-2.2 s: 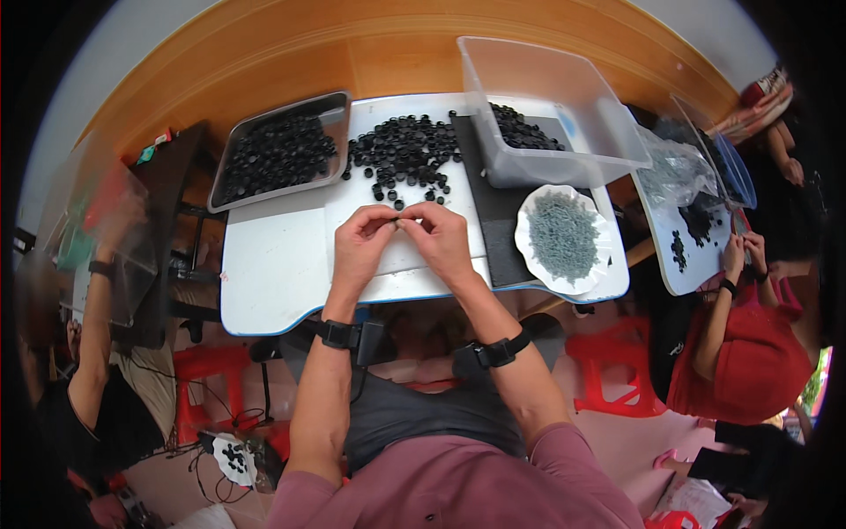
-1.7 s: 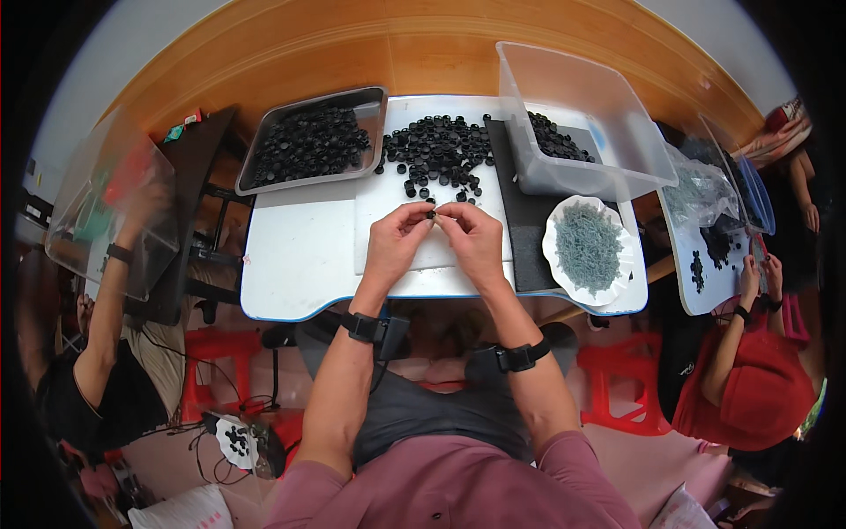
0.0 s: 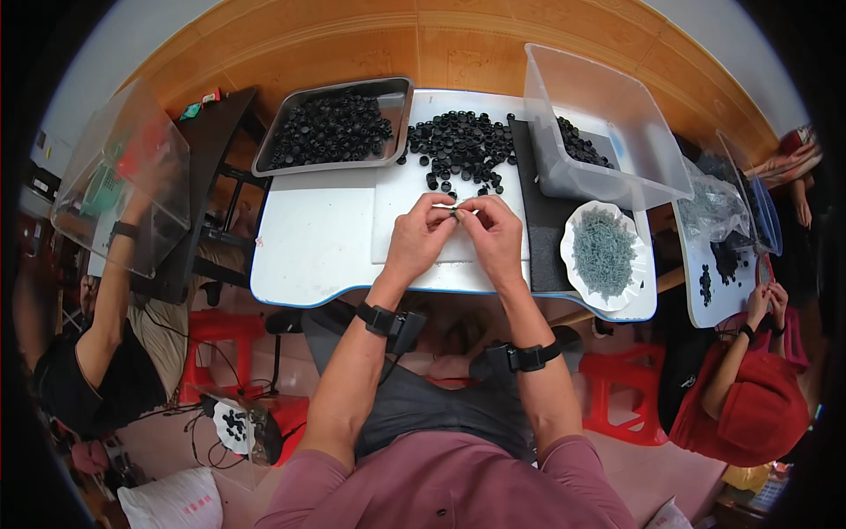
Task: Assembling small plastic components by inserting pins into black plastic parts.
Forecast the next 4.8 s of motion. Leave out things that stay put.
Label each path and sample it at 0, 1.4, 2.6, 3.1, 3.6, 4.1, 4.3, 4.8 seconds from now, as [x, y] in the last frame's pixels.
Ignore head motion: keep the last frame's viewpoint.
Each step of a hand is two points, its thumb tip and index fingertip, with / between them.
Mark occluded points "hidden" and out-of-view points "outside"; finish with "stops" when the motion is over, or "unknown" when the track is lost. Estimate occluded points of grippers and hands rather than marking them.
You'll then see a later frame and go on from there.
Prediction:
small black plastic wheel: [432, 185] [432, 185] [432, 185] [434, 186] [436, 209] [450, 218] stops
left hand: [454, 218]/[448, 205] [447, 215]/[450, 208] [454, 225]/[456, 218] [430, 193]/[435, 179] [434, 219]/[432, 202] [452, 228]/[451, 209] stops

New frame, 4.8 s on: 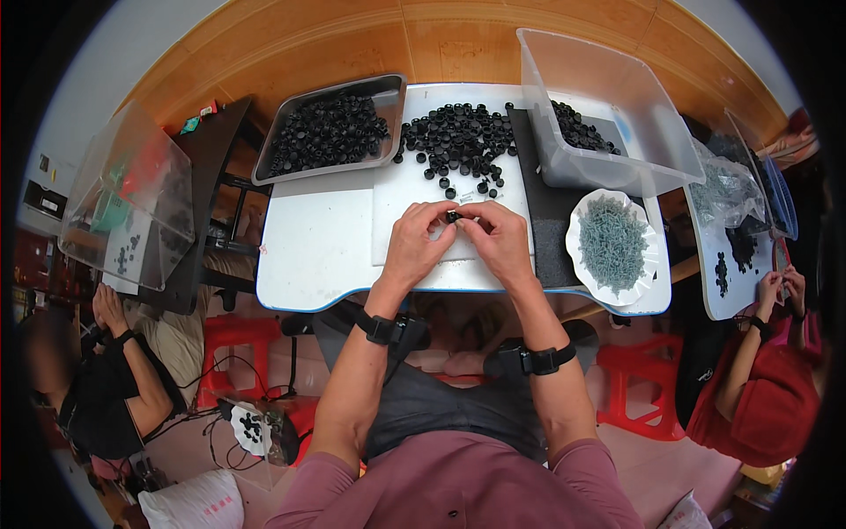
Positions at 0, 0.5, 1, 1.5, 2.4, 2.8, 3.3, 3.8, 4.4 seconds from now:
left hand: [454, 227]/[453, 205] [455, 227]/[449, 209] [455, 223]/[448, 208] [454, 222]/[448, 208] [449, 227]/[444, 211] [448, 227]/[445, 213] [448, 224]/[443, 214] [356, 137]/[350, 113] [443, 207]/[441, 195]
right hand: [462, 222]/[460, 208] [462, 218]/[458, 210] [459, 213]/[457, 211] [458, 215]/[458, 211] [458, 220]/[454, 215] [468, 222]/[457, 214] [491, 204]/[484, 194] stops

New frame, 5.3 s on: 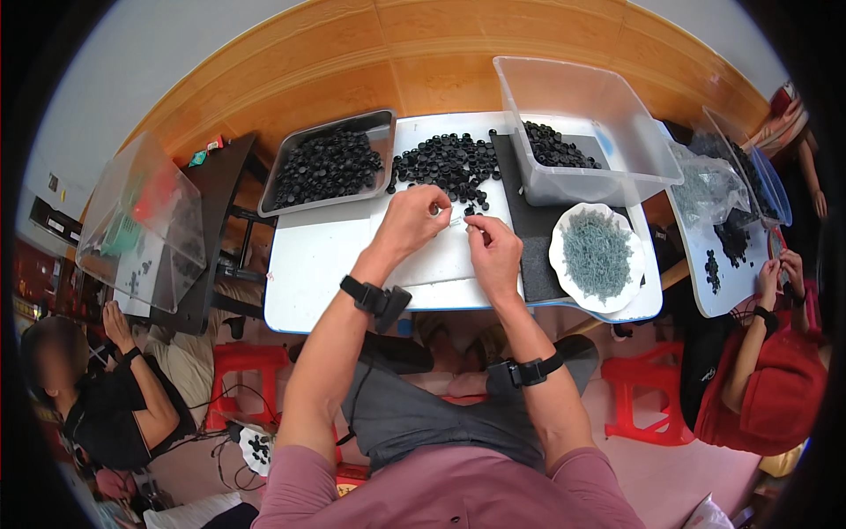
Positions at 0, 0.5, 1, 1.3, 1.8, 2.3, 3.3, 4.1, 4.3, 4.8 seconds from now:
small black plastic wheel: [434, 209] hidden hidden hidden [458, 213] [441, 225] [451, 236] stops
small black plastic wheel: [469, 210] [469, 210] [469, 210] [467, 208] [462, 216] [456, 224] stops
left hand: [444, 214]/[445, 210] [447, 232]/[449, 228] [450, 226]/[448, 221] [473, 210]/[465, 203] [459, 221]/[456, 210] [440, 233]/[436, 221] [447, 243]/[445, 227] stops
right hand: [475, 226]/[471, 218] [457, 236]/[457, 228] [470, 227]/[470, 224] [497, 216]/[496, 216] [483, 219]/[483, 218] [464, 230]/[464, 228] [458, 235]/[460, 232] [457, 239]/[457, 234] [459, 237]/[459, 231] [455, 243]/[454, 232]

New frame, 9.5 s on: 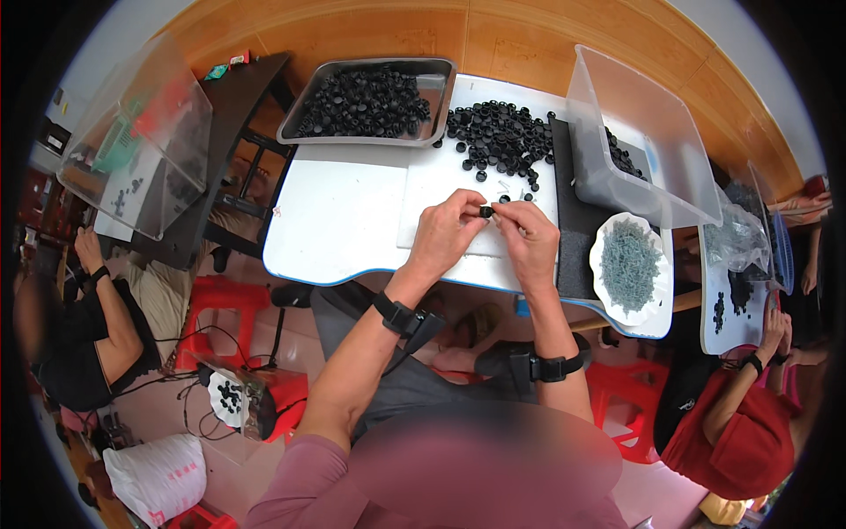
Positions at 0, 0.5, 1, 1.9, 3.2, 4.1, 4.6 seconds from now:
right hand: [498, 217]/[496, 207] [498, 216]/[495, 205] [499, 216]/[495, 206] [499, 219]/[495, 208] [497, 223]/[487, 210] [492, 218]/[490, 211] [535, 203]/[536, 197]

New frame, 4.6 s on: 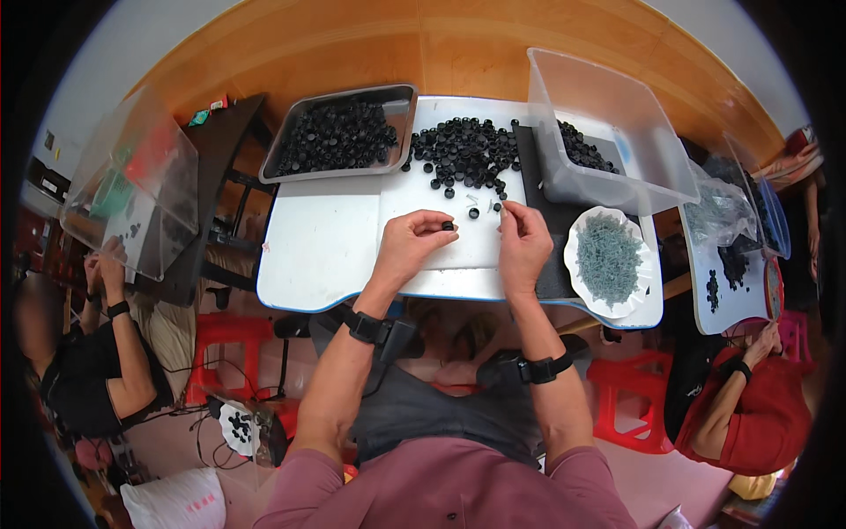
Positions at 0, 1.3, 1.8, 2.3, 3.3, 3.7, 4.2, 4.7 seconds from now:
small black plastic wheel: hidden hidden [458, 176] [448, 201] [465, 218] [467, 222] stops
thin grey pin: hidden hidden hidden hidden [501, 213] [479, 220] [472, 224] [470, 228]
left hand: [452, 236]/[451, 222] [475, 189]/[475, 183] [464, 185]/[460, 175] [448, 208]/[447, 197] [463, 224]/[466, 214] [464, 228]/[467, 218] stops
right hand: [507, 212]/[507, 206] [507, 211]/[509, 208] [502, 214]/[501, 206] [493, 223]/[496, 205] [505, 216]/[509, 217] [486, 223]/[483, 216] [479, 228]/[477, 223] [475, 229]/[472, 224]

